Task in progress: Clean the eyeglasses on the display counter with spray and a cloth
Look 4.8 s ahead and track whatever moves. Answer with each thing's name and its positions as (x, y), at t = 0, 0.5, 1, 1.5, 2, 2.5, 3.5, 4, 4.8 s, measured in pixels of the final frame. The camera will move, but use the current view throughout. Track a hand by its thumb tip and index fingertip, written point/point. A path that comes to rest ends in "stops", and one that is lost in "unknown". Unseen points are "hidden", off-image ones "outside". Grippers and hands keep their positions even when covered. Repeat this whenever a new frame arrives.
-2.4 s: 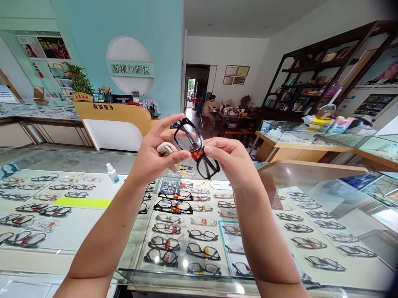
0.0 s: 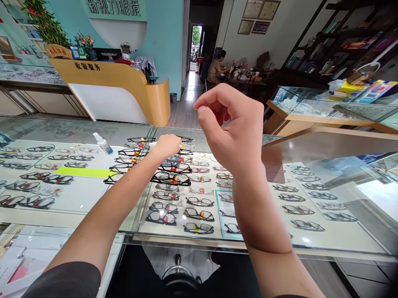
clear-framed eyeglasses: hidden hidden (187, 140) (193, 95) (194, 96) (189, 92) (194, 95) (178, 84) (190, 84)
beige cleaning cloth: (153, 146) (154, 145) (155, 144) (166, 107) (145, 97) (127, 82) (150, 94) hidden hidden
left hand: (184, 149)/(183, 142) (188, 149)/(186, 143) (186, 146)/(185, 140) (181, 111)/(194, 103) (188, 106)/(185, 104) (186, 96)/(183, 104) (197, 103)/(188, 112) (187, 85)/(177, 99) (194, 95)/(184, 106)
right hand: (199, 106)/(196, 115) (197, 109)/(193, 117) (202, 112)/(193, 118) (191, 104)/(199, 117) (190, 104)/(202, 122) (185, 99)/(197, 120) (210, 100)/(233, 64) (217, 107)/(214, 79) (173, 120)/(174, 99)

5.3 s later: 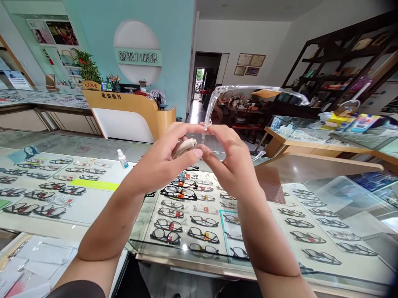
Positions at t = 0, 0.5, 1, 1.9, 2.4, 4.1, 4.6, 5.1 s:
clear-framed eyeglasses: (206, 124) (219, 121) (214, 121) (200, 125) (206, 160) (203, 166) stops
beige cleaning cloth: (185, 147) (158, 161) (147, 171) stops
small spray bottle: (123, 160) (123, 160) (123, 160) (156, 164) (176, 166) (143, 151) (116, 158) (112, 160)
left hand: (204, 152)/(206, 136) (162, 161)/(163, 158) (158, 148)/(156, 148) unknown
right hand: (198, 146)/(194, 131) (207, 142)/(203, 127) (204, 143)/(201, 127) (195, 149)/(187, 138) (202, 169)/(194, 163) (204, 170)/(194, 167) stops

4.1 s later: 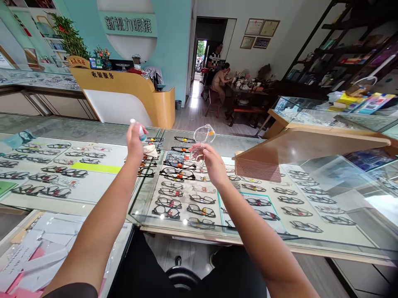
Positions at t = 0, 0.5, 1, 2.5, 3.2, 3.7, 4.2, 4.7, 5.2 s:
clear-framed eyeglasses: (201, 146) (201, 147) (201, 146) (211, 140) stops
beige cleaning cloth: (150, 151) (150, 151) (150, 151) (182, 164) (189, 173) (188, 172) (188, 175) stops
small spray bottle: (139, 131) (112, 140) (108, 142) (113, 145) stops
left hand: (136, 120)/(143, 131) (122, 139)/(117, 137) (119, 140)/(106, 134) (177, 169)/(186, 163) (185, 178)/(190, 174) (185, 176)/(190, 173) (184, 177)/(190, 175) (183, 178)/(191, 178) (186, 179)/(190, 177)
right hand: (202, 150)/(193, 148) (200, 151)/(192, 149) (201, 150)/(192, 148) (212, 144)/(203, 141) (211, 142)/(200, 143) (210, 142)/(200, 143) (208, 144)/(199, 144) stops

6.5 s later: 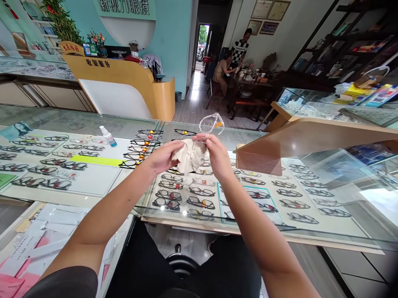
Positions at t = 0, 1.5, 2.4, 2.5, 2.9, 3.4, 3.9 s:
clear-framed eyeglasses: (206, 135) (197, 138) (195, 138) (196, 139) (193, 143) stops
left hand: (187, 144)/(186, 146) (199, 156)/(195, 150) (197, 150)/(193, 149) (198, 151)/(193, 150) (192, 144)/(189, 151) (201, 161)/(194, 159) (203, 164)/(195, 160)
right hand: (205, 139)/(196, 138) (196, 144)/(187, 141) (195, 145)/(184, 139) (196, 145)/(183, 140) (191, 150)/(177, 145) (199, 142)/(190, 144) (198, 143)/(187, 145)

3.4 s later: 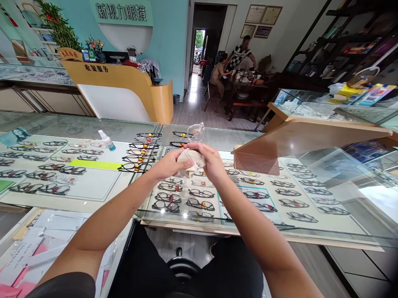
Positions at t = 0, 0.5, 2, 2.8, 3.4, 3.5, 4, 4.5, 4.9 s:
beige cleaning cloth: (190, 160) (190, 162) (191, 161) (188, 164) (188, 163) (188, 163) (178, 154) (174, 147) (177, 146)
left hand: (199, 162)/(192, 160) (201, 166)/(193, 162) (198, 162)/(194, 159) (194, 152)/(189, 161) (197, 157)/(194, 155) (194, 152)/(191, 158) (175, 132)/(180, 142) (161, 125)/(177, 132) (167, 128)/(180, 134)
right hand: (197, 144)/(188, 146) (196, 145)/(185, 147) (196, 146)/(185, 147) (194, 149)/(183, 155) (194, 147)/(182, 149) (193, 148)/(181, 150) (200, 143)/(189, 150) (195, 146)/(186, 156) (190, 150)/(180, 158)

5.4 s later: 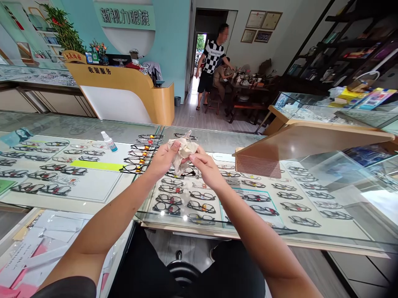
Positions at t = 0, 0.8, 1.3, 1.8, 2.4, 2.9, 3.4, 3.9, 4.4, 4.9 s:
clear-framed eyeglasses: (186, 152) (181, 155) (186, 159) (181, 160) (184, 158) (196, 148) (207, 145) (208, 144) (192, 156) (188, 153)
beige cleaning cloth: (183, 153) (183, 159) (182, 155) (180, 158) (183, 158) (177, 151) (175, 169) (196, 207) (189, 199) (189, 199)
left hand: (180, 141)/(182, 152) (188, 148)/(179, 154) (187, 151)/(184, 149) (184, 143)/(181, 154) (190, 151)/(180, 153) (172, 134)/(175, 142) (184, 151)/(189, 166) (201, 214)/(203, 207) (194, 160)/(185, 141) (195, 163)/(186, 138)
right hand: (190, 155)/(181, 164) (187, 160)/(186, 174) (191, 154)/(190, 167) (187, 160)/(184, 174) (188, 160)/(186, 173) (199, 148)/(189, 161) (211, 140)/(200, 151) (211, 140)/(201, 152) (203, 150)/(199, 165) (201, 150)/(198, 162)

